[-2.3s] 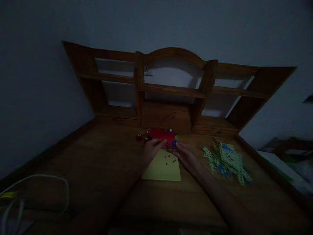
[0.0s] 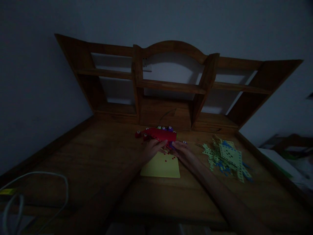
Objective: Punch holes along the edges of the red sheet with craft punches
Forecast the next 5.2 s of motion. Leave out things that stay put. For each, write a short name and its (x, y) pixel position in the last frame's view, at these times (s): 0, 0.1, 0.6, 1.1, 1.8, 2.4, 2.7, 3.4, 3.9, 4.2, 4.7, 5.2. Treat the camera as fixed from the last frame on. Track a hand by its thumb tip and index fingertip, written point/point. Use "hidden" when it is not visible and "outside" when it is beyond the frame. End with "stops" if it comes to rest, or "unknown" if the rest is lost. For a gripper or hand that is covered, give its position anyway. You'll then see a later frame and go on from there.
red paper sheet: (160, 134) (161, 135) (160, 135) (160, 135) (160, 136) (160, 136) (161, 136) (161, 136) (160, 138) (157, 137) stops
left hand: (168, 141)/(167, 147) (169, 142)/(167, 148) (168, 141)/(166, 148) (168, 142)/(166, 147) (169, 143)/(166, 148) (168, 143)/(165, 149) (168, 143)/(166, 149) (169, 144)/(166, 150) (169, 143)/(166, 151) (167, 141)/(164, 147) (163, 137)/(162, 144) (165, 138)/(163, 148)

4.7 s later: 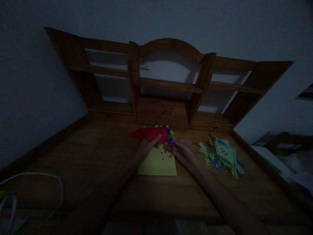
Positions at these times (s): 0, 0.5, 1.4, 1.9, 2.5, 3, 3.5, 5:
red paper sheet: (151, 134) (152, 134) (153, 134) (153, 135) (156, 137) stops
left hand: (160, 135)/(159, 142) (162, 137)/(160, 146) (162, 137)/(160, 147) (163, 138)/(161, 148) (166, 141)/(162, 147) (166, 141)/(162, 149) (166, 142)/(162, 149) (166, 140)/(163, 145)
right hand: (174, 140)/(172, 140) (173, 141)/(172, 140) (172, 143)/(170, 141) (173, 141)/(172, 140) (171, 144)/(169, 144) (171, 144)/(169, 146) (171, 144)/(169, 146) (176, 138)/(173, 144)

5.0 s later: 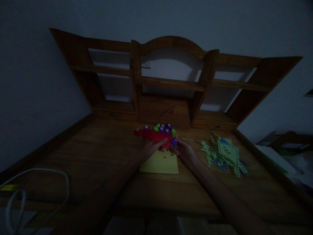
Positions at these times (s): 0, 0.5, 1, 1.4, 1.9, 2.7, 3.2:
red paper sheet: (156, 136) (148, 128) (153, 121) (151, 124) (148, 124) (144, 125) (150, 124)
purple craft punch: (174, 142) (177, 140) (178, 139) (181, 139) (179, 140) (181, 130) hidden
left hand: (168, 138)/(164, 144) (164, 141)/(160, 139) (156, 131)/(156, 144) (160, 132)/(161, 146) (159, 133)/(159, 146) (158, 133)/(157, 145) (157, 134)/(160, 145)
right hand: (177, 137)/(175, 143) (181, 134)/(176, 140) (182, 133)/(178, 140) (184, 133)/(177, 138) (182, 133)/(176, 139) (181, 134)/(180, 130) (177, 134)/(174, 128)

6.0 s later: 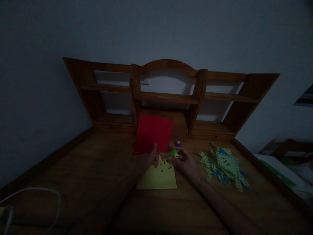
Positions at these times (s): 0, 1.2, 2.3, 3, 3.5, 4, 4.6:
red paper sheet: (154, 134) (160, 135) (163, 134) (161, 133) (162, 134) (163, 135) (164, 136)
left hand: (157, 144)/(161, 162) (164, 152)/(159, 158) (164, 153)/(164, 152) (165, 153)/(161, 157) (164, 152)/(162, 157) (163, 152)/(163, 154) (165, 155)/(164, 154)
right hand: (171, 159)/(173, 150) (177, 152)/(174, 151) (173, 156)/(172, 152) stops

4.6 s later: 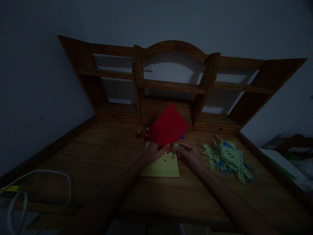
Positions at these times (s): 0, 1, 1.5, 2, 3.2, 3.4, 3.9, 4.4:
red paper sheet: (168, 126) (168, 128) (168, 129) hidden (170, 134) (171, 137) (168, 137) (164, 134)

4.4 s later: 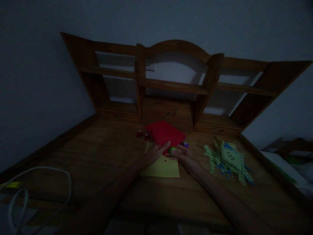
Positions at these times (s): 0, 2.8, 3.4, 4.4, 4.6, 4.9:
green craft punch: (172, 150) (177, 143) (174, 146) (174, 148) stops
right hand: (173, 152)/(171, 147) (178, 147)/(177, 142) (175, 150)/(175, 144) (175, 150)/(177, 147) (175, 149)/(175, 150) (175, 149)/(175, 150)

